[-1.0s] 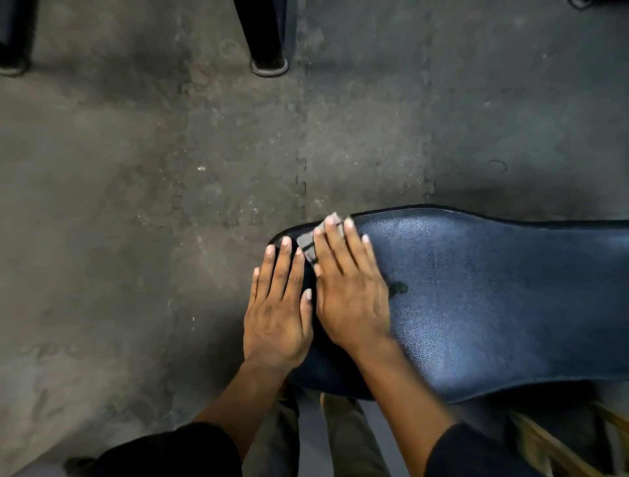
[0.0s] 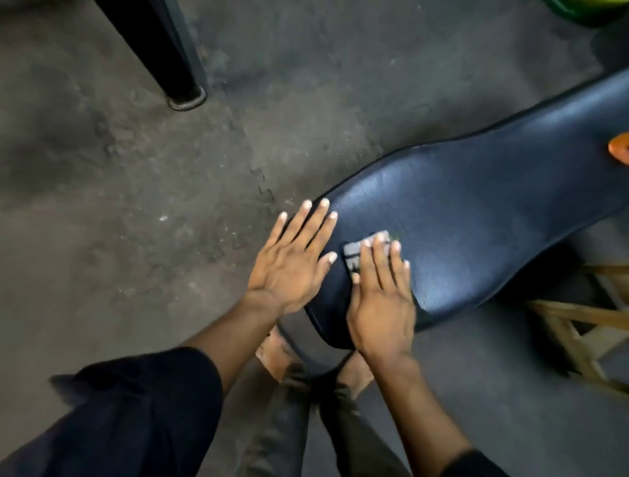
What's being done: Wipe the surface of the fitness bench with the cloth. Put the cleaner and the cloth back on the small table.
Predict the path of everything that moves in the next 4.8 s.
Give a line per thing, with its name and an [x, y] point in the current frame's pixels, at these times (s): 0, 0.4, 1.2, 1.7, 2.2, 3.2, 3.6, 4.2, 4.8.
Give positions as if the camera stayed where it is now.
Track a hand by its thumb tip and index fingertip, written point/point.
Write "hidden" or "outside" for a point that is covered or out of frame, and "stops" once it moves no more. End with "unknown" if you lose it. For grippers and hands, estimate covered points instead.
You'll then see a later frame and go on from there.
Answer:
grey checked cloth: [370, 256] [401, 286] [373, 280] [417, 238] [454, 242] outside outside outside outside
orange spray cleaner bottle with blue nozzle: [620, 148] [620, 148] [620, 148] [620, 148] [620, 148] [620, 148] [620, 148] [624, 139] outside
left hand: [329, 253]/[328, 211] [330, 253]/[331, 212] [341, 255]/[329, 213] [367, 256]/[353, 217] [407, 253]/[373, 223] [618, 223]/outside outside outside outside
right hand: [362, 278]/[374, 243] [389, 307]/[406, 275] [366, 305]/[380, 268] [408, 259]/[420, 224] [454, 262]/[452, 224] outside/[626, 201] outside outside outside

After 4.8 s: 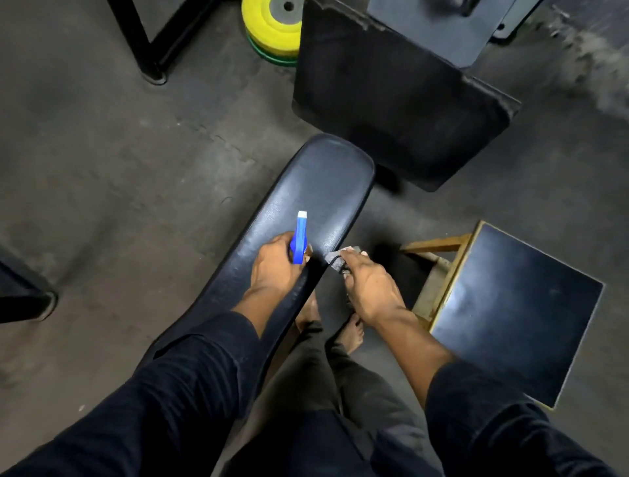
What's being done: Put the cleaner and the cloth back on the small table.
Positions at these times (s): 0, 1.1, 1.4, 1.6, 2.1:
grey checked cloth: [343, 262] [530, 309] [548, 323] [542, 330] [548, 332]
orange spray cleaner bottle with blue nozzle: [299, 245] [510, 275] [539, 282] [533, 291] [537, 297]
left hand: [308, 258]/[307, 250] [554, 303]/[549, 281] [588, 312]/[579, 290] [586, 316]/[554, 301] [512, 312]/[521, 281]
right hand: [352, 274]/[344, 249] [532, 320]/[519, 307] [553, 336]/[541, 313] [538, 346]/[525, 323] [538, 345]/[527, 323]

